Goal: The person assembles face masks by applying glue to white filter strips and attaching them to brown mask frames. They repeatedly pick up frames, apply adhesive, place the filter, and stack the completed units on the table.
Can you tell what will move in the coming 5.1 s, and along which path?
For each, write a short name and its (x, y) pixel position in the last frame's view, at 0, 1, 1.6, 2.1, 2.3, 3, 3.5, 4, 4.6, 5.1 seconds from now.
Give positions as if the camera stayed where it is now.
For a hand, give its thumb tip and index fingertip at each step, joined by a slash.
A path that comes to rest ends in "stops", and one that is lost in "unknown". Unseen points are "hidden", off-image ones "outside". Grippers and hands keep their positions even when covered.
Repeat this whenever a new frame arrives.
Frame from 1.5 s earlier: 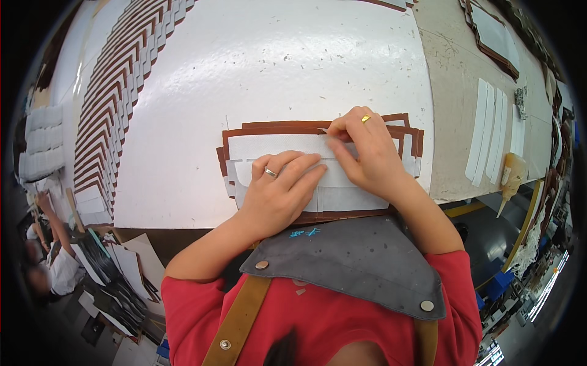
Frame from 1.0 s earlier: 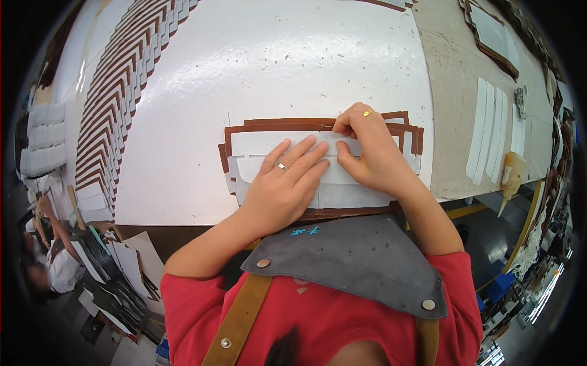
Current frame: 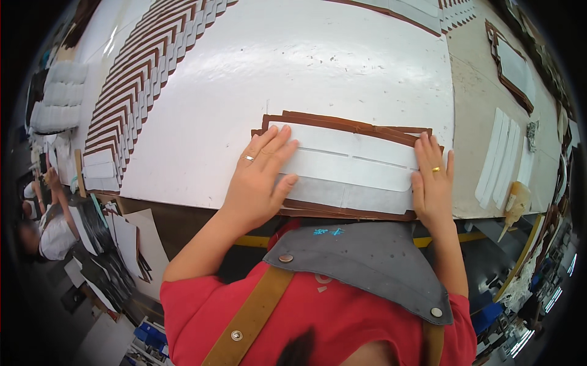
brown-edged panel with white strip: (347, 169) (342, 152) (370, 2) (372, 4) (370, 1) (377, 8) stops
white slotted strip: (493, 158) (493, 158) (493, 158) (493, 158) (493, 158) (483, 156) (517, 83) (380, 126) (363, 157) (365, 157)
left hand: (290, 172)/(294, 144) (260, 115)/(253, 83) outside outside outside outside (363, 114)/(359, 95) (293, 138)/(287, 129) (291, 169)/(295, 146) (294, 169)/(300, 144)
right hand: (415, 170)/(416, 143) (395, 148)/(396, 135) (426, 2)/(431, 1) (425, 6)/(428, 5) (423, 4)/(424, 3) (489, 116)/(490, 115) (525, 105)/(520, 98) (454, 156)/(467, 132) (416, 187)/(418, 169) (417, 187)/(417, 169)

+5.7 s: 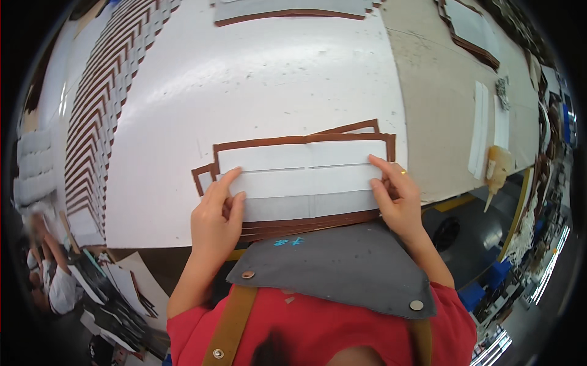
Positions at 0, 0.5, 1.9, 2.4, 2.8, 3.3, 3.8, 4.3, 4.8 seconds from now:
brown-edged gray panel: (310, 192) (310, 192) (310, 183) (307, 183) (308, 183) (277, 163) (283, 54) (282, 9) (280, 6)
white slotted strip: (307, 168) (306, 169) (309, 167) (309, 165) (307, 166) (274, 148) (280, 41) outside outside
left hand: (240, 197)/(239, 171) (238, 195)/(237, 172) (244, 181)/(245, 151) (219, 171)/(199, 137) (223, 171)/(199, 138) (189, 148)/(177, 124) (188, 55)/(181, 36) (206, 3)/outside (211, 2)/outside
right hand: (376, 182)/(373, 159) (390, 166)/(387, 147) (355, 144)/(352, 138) (309, 143)/(311, 137) (290, 142)/(294, 137) (363, 142)/(361, 125) (362, 24)/(364, 33) outside outside

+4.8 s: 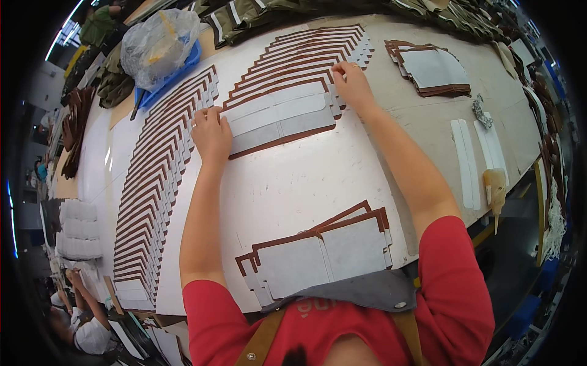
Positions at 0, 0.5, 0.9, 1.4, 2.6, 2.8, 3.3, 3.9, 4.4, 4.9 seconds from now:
brown-edged gray panel: (278, 117) (280, 112) (283, 114) (279, 132) stops
white slotted strip: (466, 163) (466, 163) (471, 160) (474, 158) (323, 241) (324, 248) (320, 234) (328, 249) (331, 248) (325, 251)
left hand: (225, 120)/(222, 111) (264, 127)/(263, 116) (261, 122)/(260, 111) (271, 176)/(271, 161) (267, 247)/(262, 236) (269, 255)/(261, 239) (262, 257)/(254, 255) (274, 278)/(272, 264) (276, 276)/(275, 260) (272, 276)/(272, 259)
right hand: (333, 75)/(333, 71) (330, 70)/(330, 65) (442, 116)/(441, 114) (451, 116)/(449, 114) (393, 206)/(383, 196) (392, 203)/(383, 193) (392, 212)/(393, 193) (382, 247)/(378, 234) (383, 247)/(378, 233) (379, 247)/(374, 229)

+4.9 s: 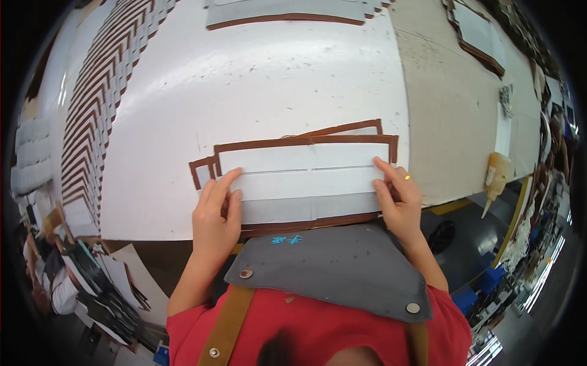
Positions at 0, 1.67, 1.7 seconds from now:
left hand: (236, 193)/(239, 170) (288, 151)/(289, 144) (284, 150)/(284, 141)
right hand: (377, 183)/(377, 160) (328, 146)/(327, 143) (328, 145)/(327, 142)

